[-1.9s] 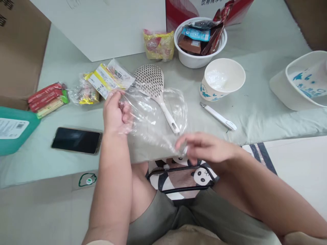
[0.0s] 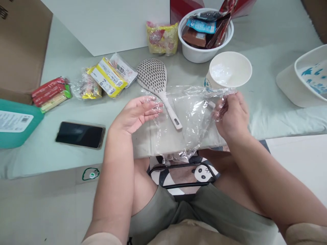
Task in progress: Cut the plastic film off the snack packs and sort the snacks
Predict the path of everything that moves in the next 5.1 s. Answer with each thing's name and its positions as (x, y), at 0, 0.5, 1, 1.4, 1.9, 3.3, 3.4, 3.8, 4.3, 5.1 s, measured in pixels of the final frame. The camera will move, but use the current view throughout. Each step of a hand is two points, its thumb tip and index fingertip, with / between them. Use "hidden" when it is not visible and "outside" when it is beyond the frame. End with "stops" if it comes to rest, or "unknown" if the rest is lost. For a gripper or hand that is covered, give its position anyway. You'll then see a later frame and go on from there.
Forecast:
clear plastic film sheet: (185, 119) (178, 108) (175, 109) (177, 108) (169, 113) (175, 112) (176, 110) (179, 108) (182, 106) (179, 108)
left hand: (157, 101)/(155, 100) (155, 102)/(144, 86) (147, 100)/(142, 87) (140, 92)/(136, 95) (135, 79)/(130, 90) (148, 100)/(147, 97) (148, 99)/(147, 97) (144, 98)/(139, 99) (145, 94)/(141, 100) (148, 102)/(142, 99)
right hand: (227, 88)/(226, 101) (215, 96)/(219, 90) (208, 109)/(207, 95) (216, 102)/(213, 104) (199, 116)/(204, 106) (202, 111)/(209, 108) (203, 109)/(212, 109) (213, 99)/(216, 101) (225, 97)/(221, 104) (204, 106)/(212, 104)

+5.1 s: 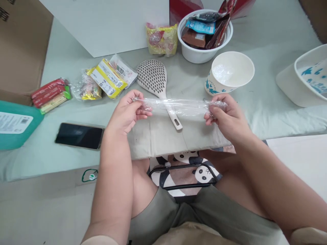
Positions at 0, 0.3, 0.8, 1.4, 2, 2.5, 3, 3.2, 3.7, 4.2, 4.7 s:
clear plastic film sheet: (179, 108) (177, 105) (166, 128) (173, 124) (177, 122) (197, 118) (177, 129) (184, 130) (189, 127) (185, 131) (185, 125)
left hand: (147, 102)/(142, 100) (137, 87)/(137, 98) (153, 101)/(142, 85) (169, 96)/(155, 80) (162, 102)/(162, 103) (182, 147)/(171, 149) (179, 99)/(186, 112) (183, 110)/(186, 124) (201, 129)/(186, 137) (194, 125)/(191, 130) (192, 134)/(189, 125)
right hand: (205, 106)/(212, 104) (210, 105)/(210, 109) (201, 122)/(192, 124) (170, 148)/(170, 149) (196, 153)/(179, 160) (223, 99)/(202, 98) (176, 160)/(164, 164) (186, 152)/(165, 149) (189, 127)/(194, 141) (183, 140)/(188, 152) (183, 135)/(186, 147)

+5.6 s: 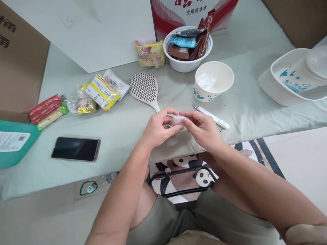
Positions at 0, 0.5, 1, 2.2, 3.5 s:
clear plastic film sheet: (177, 119) (186, 111) (224, 80) stops
white bowl of snack packets: (188, 50) (188, 50) (188, 50) (181, 49) (223, 45)
left hand: (183, 126)/(177, 117) (178, 120)/(172, 112) (171, 114)/(168, 111) (147, 110)/(149, 109) (183, 108)/(183, 108)
right hand: (180, 119)/(177, 117) (185, 110)/(187, 116) (228, 93)/(227, 80) (176, 71)/(183, 67) (224, 67)/(224, 65)

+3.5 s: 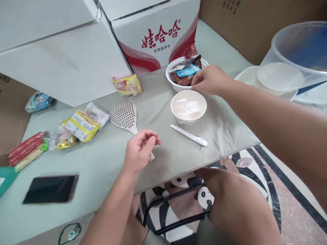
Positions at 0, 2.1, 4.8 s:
white bowl of snack packets: (186, 74) (209, 37) (209, 37)
film-wrapped yellow wafer pack: (127, 85) (127, 85) (181, 78)
left hand: (156, 136)/(156, 136) (128, 60)/(127, 65) unknown
right hand: (193, 90)/(193, 89) (216, 67)/(203, 48) (183, 77)/(202, 57)

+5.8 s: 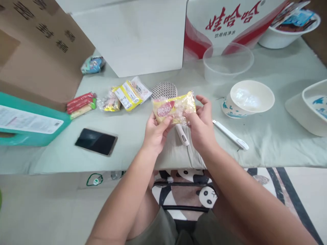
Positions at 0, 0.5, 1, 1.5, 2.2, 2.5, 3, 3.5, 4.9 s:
film-wrapped yellow wafer pack: (174, 109) (172, 104) (184, 112) (187, 114) (196, 116) (193, 116) (181, 110) (172, 107) (185, 112)
white utility knife: (231, 135) (231, 135) (223, 125) (226, 121) (208, 128) (205, 126) (195, 133) (191, 136) (234, 136)
left hand: (176, 113)/(165, 107) (176, 114)/(150, 96) (184, 111)/(175, 105) (192, 119)/(185, 112) (198, 127)/(197, 124) (192, 126)/(194, 123) (179, 118)/(177, 114) (166, 107)/(159, 107) (187, 115)/(178, 100)
right hand: (186, 112)/(194, 97) (174, 118)/(182, 113) (219, 128)/(216, 123) (226, 128)/(225, 127) (204, 130)/(199, 137) (201, 131)/(197, 141) (191, 140)/(190, 148) (189, 144)/(187, 151) (212, 142)/(211, 139)

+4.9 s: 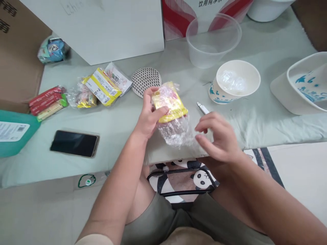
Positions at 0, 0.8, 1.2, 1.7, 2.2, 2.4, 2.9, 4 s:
film-wrapped yellow wafer pack: (169, 104) (184, 133) (184, 122) (186, 117) (179, 116) (171, 106) (165, 109) (166, 111)
left hand: (168, 107)/(157, 91) (177, 145)/(184, 127) (179, 125)/(175, 113) (175, 113)/(171, 119) (185, 123)/(178, 107) (185, 117)/(169, 105) (165, 102)/(165, 102) (157, 100)/(167, 104)
right hand: (195, 134)/(194, 132) (219, 102)/(217, 108) (188, 122)/(186, 112) (187, 117)/(191, 110) (184, 121)/(185, 105) (184, 125)/(190, 111) (205, 106)/(203, 113) (195, 123)/(195, 115)

